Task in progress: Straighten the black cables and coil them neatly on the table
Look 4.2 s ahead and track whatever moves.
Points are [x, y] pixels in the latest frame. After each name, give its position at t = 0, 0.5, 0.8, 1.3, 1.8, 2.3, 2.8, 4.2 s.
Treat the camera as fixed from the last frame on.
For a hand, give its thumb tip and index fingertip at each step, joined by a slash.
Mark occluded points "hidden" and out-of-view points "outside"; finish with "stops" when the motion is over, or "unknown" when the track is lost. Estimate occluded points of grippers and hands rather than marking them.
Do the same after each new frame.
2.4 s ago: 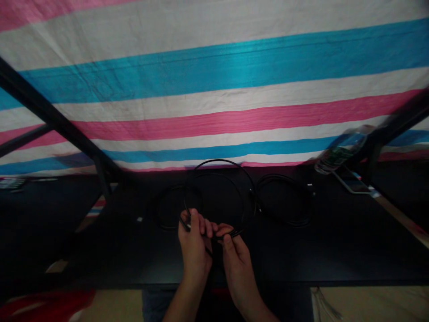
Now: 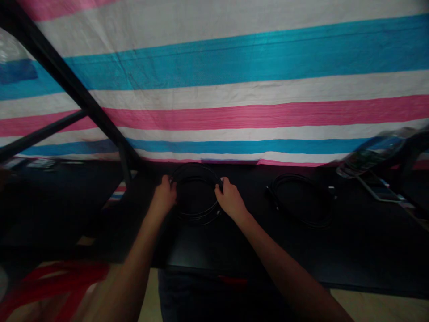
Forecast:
black cable with metal plugs: [301, 199] [301, 199] [301, 199] [301, 199] [301, 199] [302, 195] [337, 175] [371, 155]
left hand: [175, 184]/[174, 181] [182, 185]/[177, 183] [184, 187]/[182, 188] [177, 199]/[171, 196] [180, 191]/[172, 184] [273, 217]/[279, 212] [270, 217]/[274, 216] [267, 209]/[269, 209]
right hand: [217, 186]/[217, 183] [213, 186]/[215, 185] [217, 188]/[220, 179] [246, 201]/[241, 198] [274, 206]/[277, 202] [285, 203]/[286, 198] [349, 176]/[350, 168] outside/[400, 155]

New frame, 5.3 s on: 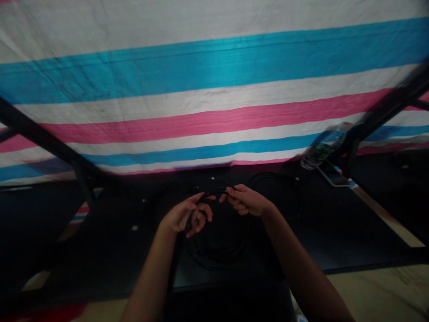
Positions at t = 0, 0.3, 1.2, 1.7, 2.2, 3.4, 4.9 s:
black cable with metal plugs: [217, 225] [228, 247] [246, 239] [238, 236] [234, 235] [275, 248] [269, 237]
left hand: [198, 203]/[213, 197] [206, 191]/[218, 200] [201, 219]/[203, 226] [208, 205]/[210, 204] [188, 227]/[192, 227] [108, 261]/[107, 261] [74, 256]/[69, 269]
right hand: [226, 189]/[222, 200] [215, 210]/[221, 227] [236, 207]/[232, 208] [225, 206]/[229, 210] [229, 204]/[222, 204] [288, 232]/[279, 234] [270, 208]/[264, 207]

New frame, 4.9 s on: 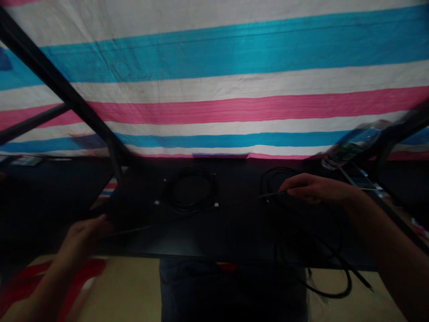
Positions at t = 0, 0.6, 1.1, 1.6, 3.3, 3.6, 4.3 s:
black cable with metal plugs: [288, 219] [287, 197] [284, 197] [268, 201] [242, 199] [249, 192] [224, 206]
right hand: [289, 196]/[281, 197] [289, 190]/[287, 194] [292, 182]/[289, 186] [277, 181]/[272, 183] [277, 193]/[268, 197] [265, 194]/[265, 195] [301, 202]/[303, 208]

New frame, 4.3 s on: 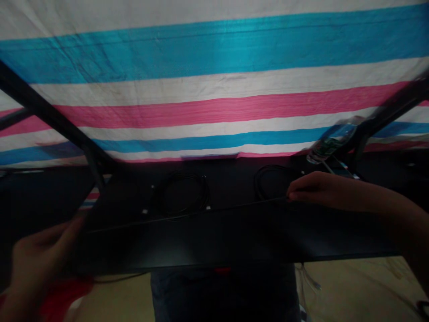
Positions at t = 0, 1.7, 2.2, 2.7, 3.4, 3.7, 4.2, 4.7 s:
black cable with metal plugs: [214, 210] [211, 214] [220, 194] [208, 171] [215, 193] [212, 224] [203, 225] [211, 237]
left hand: [81, 223]/[81, 227] [134, 222]/[124, 239] [138, 238]/[130, 250] unknown
right hand: [290, 201]/[292, 206] [278, 206]/[292, 210] unknown

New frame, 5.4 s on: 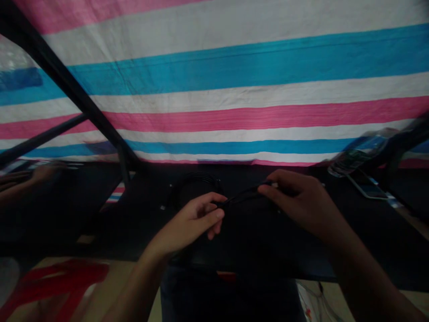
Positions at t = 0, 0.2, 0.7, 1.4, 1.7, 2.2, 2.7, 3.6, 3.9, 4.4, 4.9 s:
black cable with metal plugs: [238, 206] [231, 202] [237, 206] [243, 171] [246, 179] [252, 179] [247, 182] [244, 211] [237, 228] [238, 223] [238, 224]
left hand: [224, 206]/[229, 201] [208, 199]/[211, 201] [239, 189]/[235, 195] [201, 202]/[208, 212] [199, 187]/[212, 193] [237, 219]/[243, 225] [206, 198]/[216, 200] [220, 197]/[212, 182] [235, 222]/[235, 183] [232, 212]/[228, 181] [225, 196]/[221, 200]
right hand: [251, 192]/[263, 199] [262, 182]/[271, 193] [244, 198]/[240, 200] [294, 156]/[290, 166] [286, 175]/[278, 183] [293, 182]/[284, 189] [273, 208]/[264, 213] [263, 197]/[261, 200] [241, 222]/[233, 203] [247, 199]/[240, 195] [247, 209]/[248, 208]

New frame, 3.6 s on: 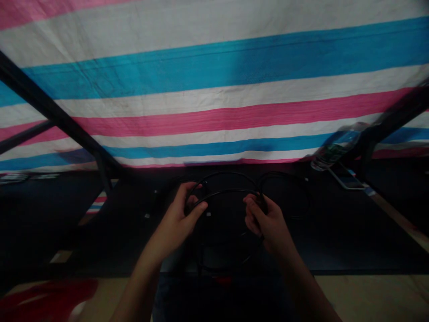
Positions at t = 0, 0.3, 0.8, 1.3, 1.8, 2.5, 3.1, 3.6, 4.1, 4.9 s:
black cable with metal plugs: [225, 216] [218, 234] [218, 230] [220, 230] [214, 220] [184, 204] [183, 203] stops
left hand: [201, 203]/[194, 187] [217, 228]/[217, 187] [214, 218]/[210, 185] [206, 201]/[204, 205] [184, 208]/[189, 217] [163, 201]/[161, 192] [163, 198]/[164, 192] [167, 200]/[157, 187] [173, 187]/[172, 184] [155, 181]/[158, 182]
right hand: [245, 199]/[244, 202] [224, 227]/[215, 208] [228, 203]/[221, 200] [230, 212]/[232, 211] [234, 195]/[237, 203] [209, 194]/[209, 182] [200, 196]/[202, 183] [200, 190]/[201, 175] [197, 182]/[195, 176] [211, 171]/[205, 171]

